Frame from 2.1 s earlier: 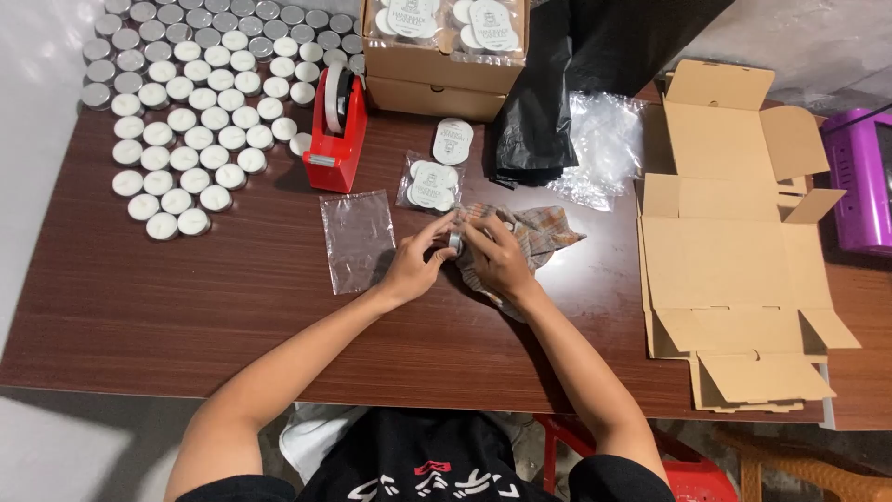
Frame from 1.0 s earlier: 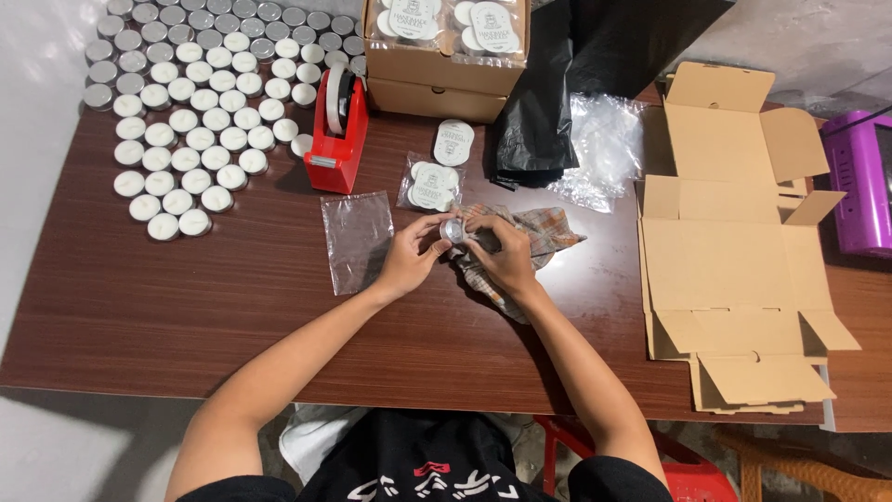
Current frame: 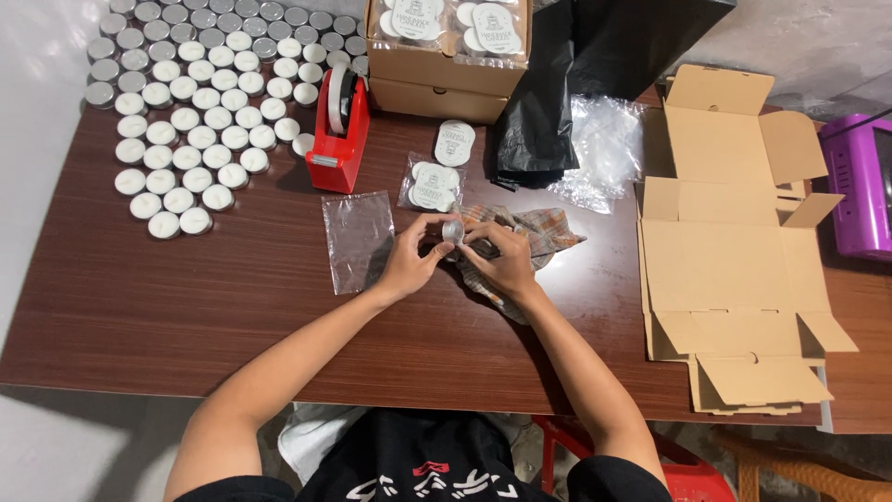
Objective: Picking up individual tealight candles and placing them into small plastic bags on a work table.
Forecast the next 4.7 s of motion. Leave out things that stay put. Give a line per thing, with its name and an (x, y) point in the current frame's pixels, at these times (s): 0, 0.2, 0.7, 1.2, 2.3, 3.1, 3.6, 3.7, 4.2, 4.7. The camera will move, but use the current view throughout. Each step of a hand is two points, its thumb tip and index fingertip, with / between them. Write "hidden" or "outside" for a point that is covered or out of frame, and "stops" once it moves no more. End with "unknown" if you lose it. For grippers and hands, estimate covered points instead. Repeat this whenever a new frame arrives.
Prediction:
right hand: (460, 242)/(465, 240) (461, 242)/(467, 245) (459, 242)/(465, 246) (458, 243)/(456, 244) (464, 235)/(470, 233) (461, 247)/(456, 242) (461, 242)/(465, 234) (462, 240)/(466, 230) (467, 234)/(466, 219) (463, 237)/(456, 235)

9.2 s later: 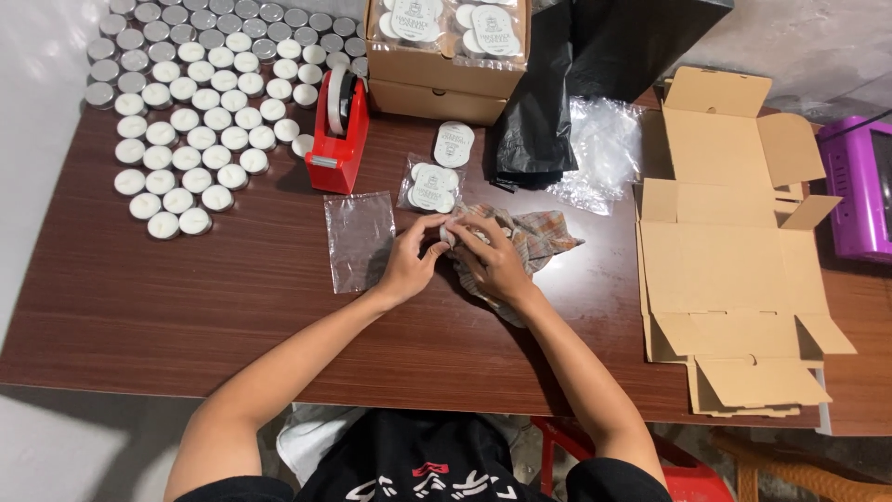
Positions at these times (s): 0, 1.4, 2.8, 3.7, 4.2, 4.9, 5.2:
white tealight candle in metal cup: (447, 234) (452, 240) (489, 229) (483, 235) (434, 269) stops
small clear plastic bag: (360, 241) (360, 241) (351, 245) (407, 262) stops
plaid wiping cloth: (523, 251) (533, 258) (541, 263) (551, 266) (536, 262) stops
left hand: (450, 241)/(448, 220) (458, 249)/(450, 210) (383, 246)/(379, 230) (414, 315)/(408, 284) (404, 292)/(405, 287) (393, 310)/(388, 298) (393, 297)/(388, 297)
right hand: (455, 242)/(447, 221) (461, 252)/(459, 226) (484, 244)/(492, 216) (482, 248)/(490, 219) (436, 283)/(437, 265) stops

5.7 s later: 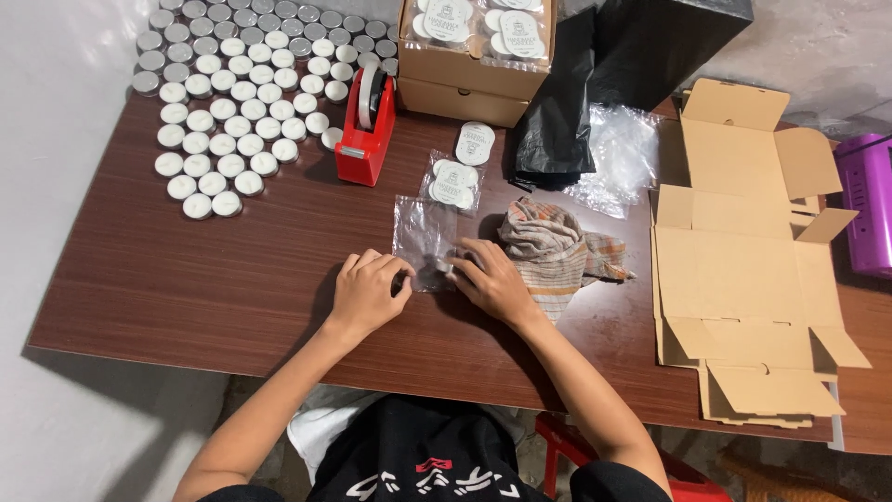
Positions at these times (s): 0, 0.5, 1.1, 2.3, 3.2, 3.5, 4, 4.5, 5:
white tealight candle in metal cup: (446, 264) (429, 288) (433, 238) (449, 236) (435, 227) (392, 205) stops
white tealight candle in metal cup: (284, 149) (284, 149) (284, 149) (284, 149) (284, 149) (284, 149) (288, 152) (301, 167) (314, 179)
left hand: (406, 281)/(407, 277) (406, 277)/(409, 273) (407, 278)/(410, 272) (409, 299)/(411, 296) (382, 271)/(382, 264) (289, 179)/(281, 158) (293, 171)/(293, 156) (304, 178)/(297, 163) (322, 188)/(311, 165)
right hand: (448, 272)/(448, 260) (433, 295)/(437, 289) (435, 286)/(442, 278) (441, 275)/(443, 252) (437, 282)/(439, 238) (435, 283)/(436, 239) (434, 275)/(434, 232) (512, 238)/(511, 210) (512, 233)/(509, 221)

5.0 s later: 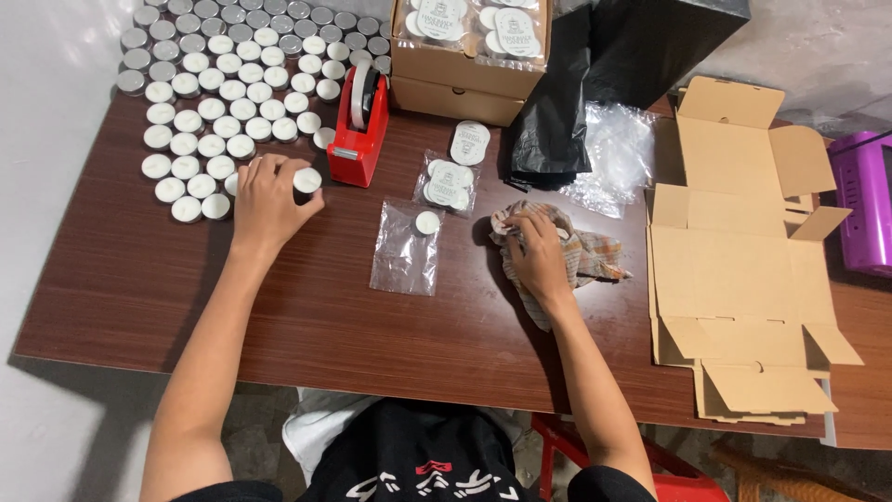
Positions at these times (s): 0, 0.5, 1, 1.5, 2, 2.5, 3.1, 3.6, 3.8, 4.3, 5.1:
white tealight candle in metal cup: (307, 181) (447, 244) (432, 232) (474, 244) (471, 241) (466, 241) (463, 237) (464, 228) stops
small clear plastic bag: (407, 247) (409, 247) (367, 233) stops
plaid wiping cloth: (551, 258) (547, 255) (545, 254) (539, 250) (538, 248) (537, 247) stops
left hand: (315, 191)/(304, 167) (449, 258)/(452, 233) (441, 248)/(441, 219) (472, 243)/(472, 225) (470, 241)/(470, 225) (470, 239)/(473, 226) (468, 233)/(472, 221) (467, 235)/(467, 215) (463, 230)/(467, 215) (465, 236)/(462, 215) (470, 235)/(471, 218)
right hand: (508, 234)/(505, 223) (498, 233)/(496, 227) (499, 232)/(495, 221) (485, 238)/(476, 229) (479, 239)/(469, 227) (476, 244)/(464, 238) (477, 242)/(463, 234) (468, 256)/(461, 242) (472, 249)/(464, 245) (474, 241)/(470, 244) (477, 228)/(470, 220)

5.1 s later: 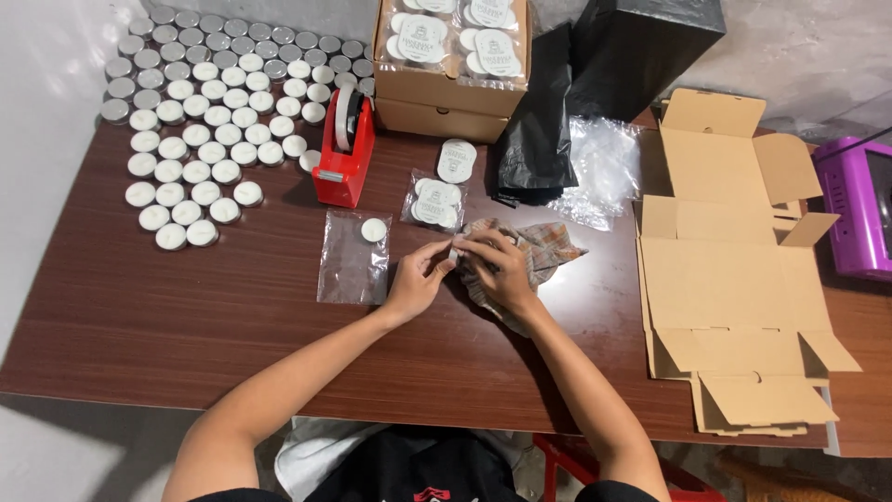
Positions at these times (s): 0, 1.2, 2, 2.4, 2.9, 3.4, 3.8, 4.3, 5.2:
left hand: (457, 256)/(459, 239) (451, 250)/(453, 233) (454, 251)/(457, 230) (457, 262)/(451, 235) (447, 249)/(443, 226) (453, 254)/(451, 231) (453, 254)/(454, 233) stops

